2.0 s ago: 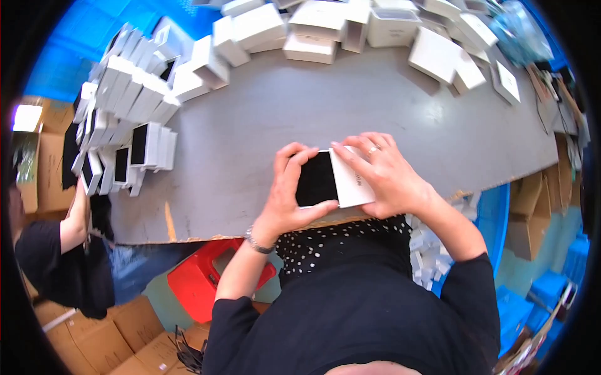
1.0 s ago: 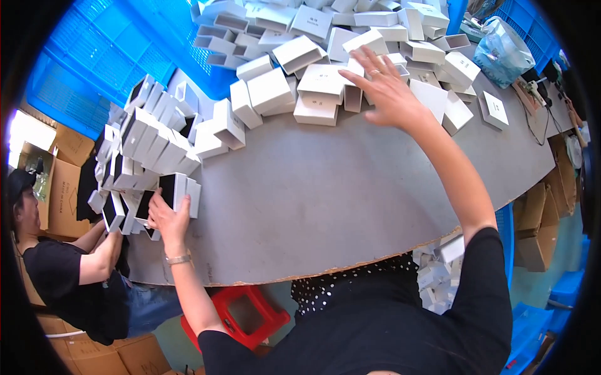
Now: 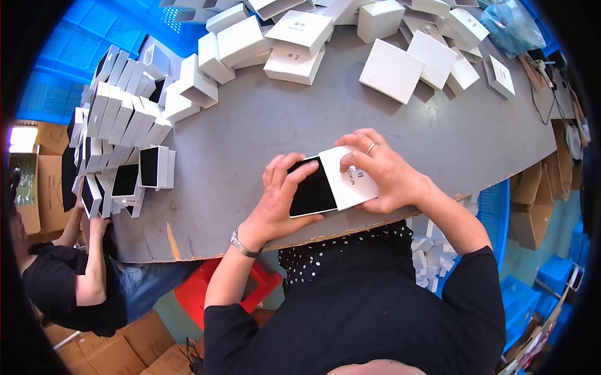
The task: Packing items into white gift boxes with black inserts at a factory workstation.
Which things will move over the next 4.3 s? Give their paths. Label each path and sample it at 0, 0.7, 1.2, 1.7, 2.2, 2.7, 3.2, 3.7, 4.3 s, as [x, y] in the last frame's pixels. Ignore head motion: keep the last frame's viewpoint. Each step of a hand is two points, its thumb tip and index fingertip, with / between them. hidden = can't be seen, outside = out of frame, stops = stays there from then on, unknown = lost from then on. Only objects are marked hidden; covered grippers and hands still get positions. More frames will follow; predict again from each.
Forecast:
white printed box sleeve: [349, 176] [325, 187] [437, 184] [437, 184] [437, 184] [437, 184] hidden hidden hidden
white tray with black insert: [152, 167] [152, 167] [153, 167] [263, 186] [291, 187] hidden hidden hidden hidden
white printed box sleeve: [392, 71] [392, 71] [374, 70] [361, 150] [323, 165] [321, 170] [484, 188] stops
white tray with black insert: hidden hidden hidden [160, 170] [160, 170] [160, 170] [178, 159] [237, 180] [307, 183]
white printed box sleeve: [293, 64] [293, 64] [293, 64] [293, 64] [293, 64] [293, 64] [293, 64] [336, 123] [351, 171]
left hand: [317, 210]/[318, 167] [330, 187]/[306, 137] [169, 175]/[139, 150] [271, 231]/[225, 170] [294, 209]/[273, 155] [312, 178]/[275, 127] [196, 174]/[175, 162] [253, 200]/[232, 177] [310, 205]/[300, 177]
right hand: [361, 198]/[346, 167] [350, 208]/[333, 180] [384, 96]/[377, 55] [393, 159]/[402, 113] [337, 189]/[307, 137] [328, 199]/[292, 155] [368, 123]/[369, 83] [370, 106]/[367, 105] [357, 191]/[340, 135]

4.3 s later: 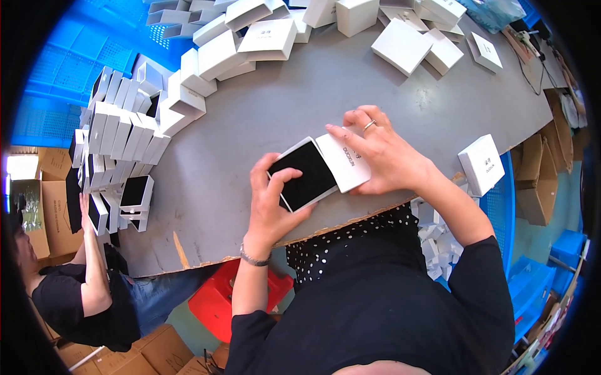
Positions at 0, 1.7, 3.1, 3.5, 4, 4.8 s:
white printed box sleeve: [345, 159] [320, 182] hidden hidden hidden hidden
white tray with black insert: [135, 191] [135, 191] [317, 178] [300, 181] [306, 178] [310, 181]
white printed box sleeve: [402, 47] [402, 47] [357, 134] [371, 181] [353, 164] [344, 165]
left hand: [310, 200]/[297, 172] [317, 173]/[290, 134] [319, 205]/[309, 168] [309, 206]/[292, 171] [313, 205]/[298, 170] [318, 207]/[305, 168]
right hand: [355, 181]/[331, 127] [350, 197]/[316, 158] [373, 162]/[331, 121] [394, 210]/[347, 154] [368, 185]/[340, 129] [362, 185]/[327, 133]

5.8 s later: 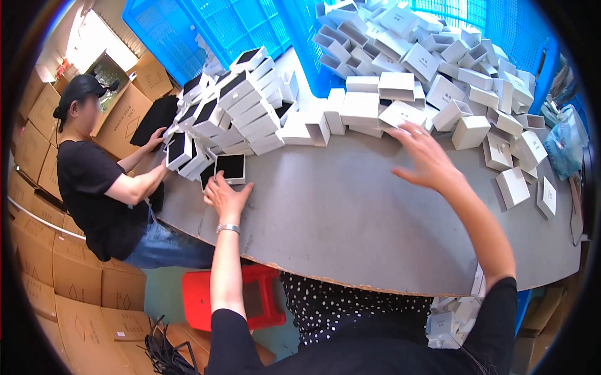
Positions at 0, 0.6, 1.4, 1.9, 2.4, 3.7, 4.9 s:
white tray with black insert: [230, 169] [237, 167] [324, 247] hidden hidden hidden hidden
white printed box sleeve: [402, 116] [381, 171] [362, 248] [353, 248] hidden hidden hidden
white tray with black insert: [208, 175] [208, 175] [208, 175] [208, 175] [209, 176] [339, 234] hidden
white printed box sleeve: hidden [401, 128] [401, 128] [401, 128] [401, 128] [376, 222] [481, 237]
white tray with black insert: hidden hidden hidden hidden hidden [248, 94] [240, 80]
left hand: [248, 186]/[220, 172] [250, 180]/[232, 171] [328, 270]/[320, 247] [364, 262]/[331, 201] [229, 192]/[211, 182] [332, 259]/[331, 234] [242, 94]/[234, 93]
right hand: [396, 169]/[395, 134] [391, 161]/[398, 144] [367, 265]/[341, 220] [351, 269]/[338, 217] [454, 227]/[461, 200] [379, 249]/[371, 212] [426, 203]/[433, 176]

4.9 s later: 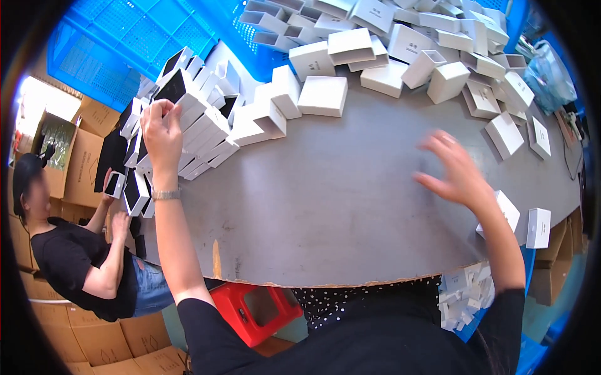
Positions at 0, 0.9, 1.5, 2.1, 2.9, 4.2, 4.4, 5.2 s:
white tray with black insert: [175, 92] [296, 242] [341, 229] [338, 225] [341, 222] [358, 232] [354, 238] hidden
white printed box sleeve: [323, 96] [397, 171] [377, 210] [381, 218] [390, 206] [391, 215] [384, 224] [466, 222]
left hand: [183, 104]/[175, 106] [309, 264]/[290, 254] [343, 254]/[333, 233] [346, 249]/[341, 221] [350, 242]/[346, 214] [356, 255]/[371, 240] [363, 263]/[363, 223] [212, 119]/[187, 107]
right hand: [425, 177]/[427, 145] [412, 195]/[390, 145] [390, 232]/[366, 181] [391, 231]/[371, 184] [393, 227]/[385, 175] [398, 232]/[382, 183] [394, 245]/[371, 196] [395, 157]/[365, 122]

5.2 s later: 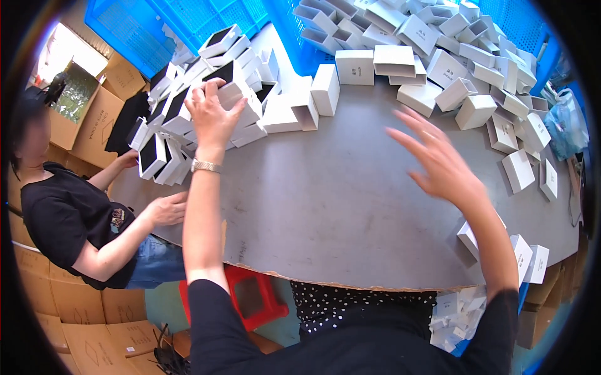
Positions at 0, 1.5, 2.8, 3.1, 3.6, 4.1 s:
white tray with black insert: [225, 82] [311, 170] [368, 228] [372, 233] stops
white box sleeve: hidden [496, 236] [401, 232] stops
white tray with black insert: hidden [285, 144] [298, 162] stops
left hand: [244, 100]/[223, 83] [298, 156]/[291, 142] [363, 250]/[354, 202] [365, 259]/[358, 199] [369, 255]/[362, 201] [373, 259]/[366, 205]
right hand: [415, 169]/[394, 129] [485, 258]/[506, 226] [402, 256]/[397, 216] [406, 257]/[398, 218] [408, 254]/[395, 218] [403, 256]/[392, 223]

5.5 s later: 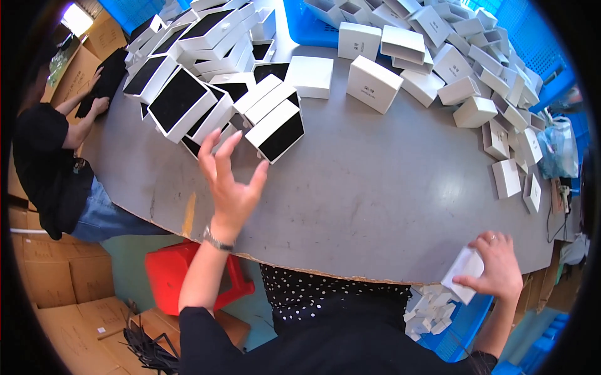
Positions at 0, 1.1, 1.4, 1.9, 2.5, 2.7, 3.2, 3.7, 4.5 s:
white tray with black insert: [278, 133] [307, 181] [317, 206] [320, 206] hidden hidden hidden hidden hidden
white printed box sleeve: [374, 84] [363, 180] [362, 197] [352, 204] [474, 274] hidden hidden hidden hidden
white tray with black insert: [271, 103] [271, 103] [271, 103] [271, 103] [276, 116] [309, 164] [337, 203] [319, 207] [340, 236]
white printed box sleeve: [422, 85] [422, 85] [422, 85] [422, 85] [422, 85] [411, 80] [420, 170] [414, 202] [394, 237]
white box sleeve: [403, 44] [403, 44] [403, 44] [403, 44] [403, 44] [403, 44] [393, 132] [376, 146] [376, 146]
white box sleeve: hidden hidden hidden hidden hidden hidden [351, 91] [336, 119] [336, 119]
left hand: [265, 163]/[244, 138] [307, 210]/[284, 155] [315, 232]/[307, 176] [324, 218]/[301, 151] [252, 124]/[248, 109] [280, 152]/[279, 148] [312, 245]/[295, 190] [318, 240]/[321, 187] [336, 256]/[344, 203]
right hand: [464, 272]/[467, 232] [368, 208]/[359, 150] [371, 224]/[347, 170] [349, 230]/[332, 179] [420, 152]/[429, 120] [401, 92]/[417, 70] [425, 191]/[426, 153] [407, 232]/[421, 175] [387, 247]/[375, 199]

